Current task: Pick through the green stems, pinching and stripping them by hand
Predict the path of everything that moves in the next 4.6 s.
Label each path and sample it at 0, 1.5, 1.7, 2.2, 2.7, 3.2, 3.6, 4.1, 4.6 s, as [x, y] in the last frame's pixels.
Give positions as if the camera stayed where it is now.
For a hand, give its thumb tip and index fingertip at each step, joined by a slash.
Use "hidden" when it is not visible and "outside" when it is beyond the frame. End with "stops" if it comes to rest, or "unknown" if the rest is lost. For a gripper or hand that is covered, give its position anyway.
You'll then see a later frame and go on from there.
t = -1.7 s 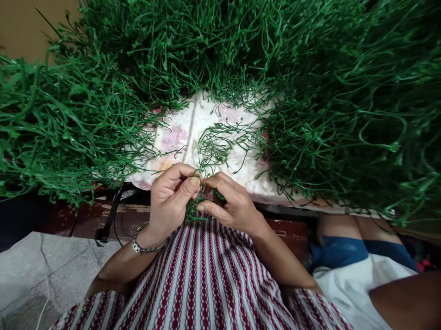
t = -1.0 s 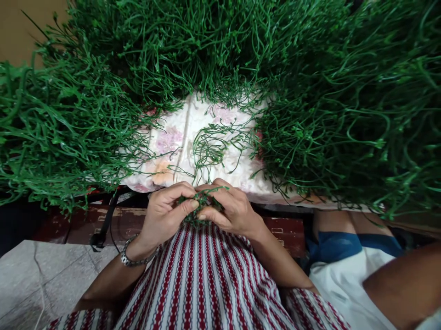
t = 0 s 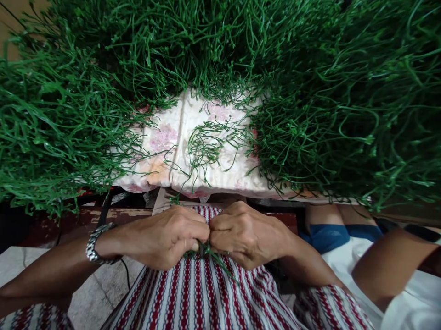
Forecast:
small bunch of green stems: [203, 248] [199, 213] [195, 222] [188, 221] [192, 192] [193, 194] [178, 192] [183, 194] [185, 192]
handful of green stem tips: hidden hidden hidden hidden hidden hidden [229, 270] [221, 185] [213, 192]
left hand: [194, 239]/[185, 251] [195, 204]/[196, 213] [197, 213]/[189, 225] [195, 207]/[187, 219] [199, 174]/[197, 181] [192, 179]/[196, 184] [176, 170]/[183, 171] [188, 160]/[184, 167] [191, 164]/[186, 170]
right hand: [222, 242]/[228, 250] [200, 211]/[204, 209] [200, 224]/[211, 222] [223, 214]/[232, 219] [193, 196]/[200, 189] [194, 202]/[206, 212] [212, 237]/[234, 244] [205, 187]/[201, 187] [196, 195]/[199, 200]

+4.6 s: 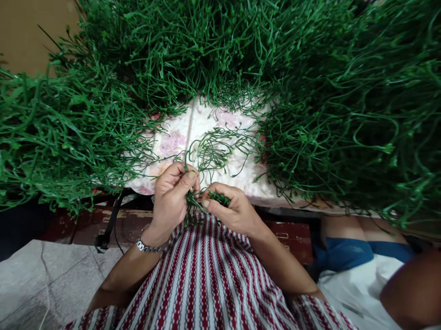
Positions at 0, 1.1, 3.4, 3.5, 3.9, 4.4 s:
small bunch of green stems: [192, 197] [198, 199] [196, 193] [197, 196] [199, 207] [209, 203]
left hand: [199, 170]/[194, 175] [203, 173]/[199, 178] [194, 166]/[191, 172] [193, 164]/[191, 171] [186, 162]/[192, 154] [200, 197]/[208, 197]

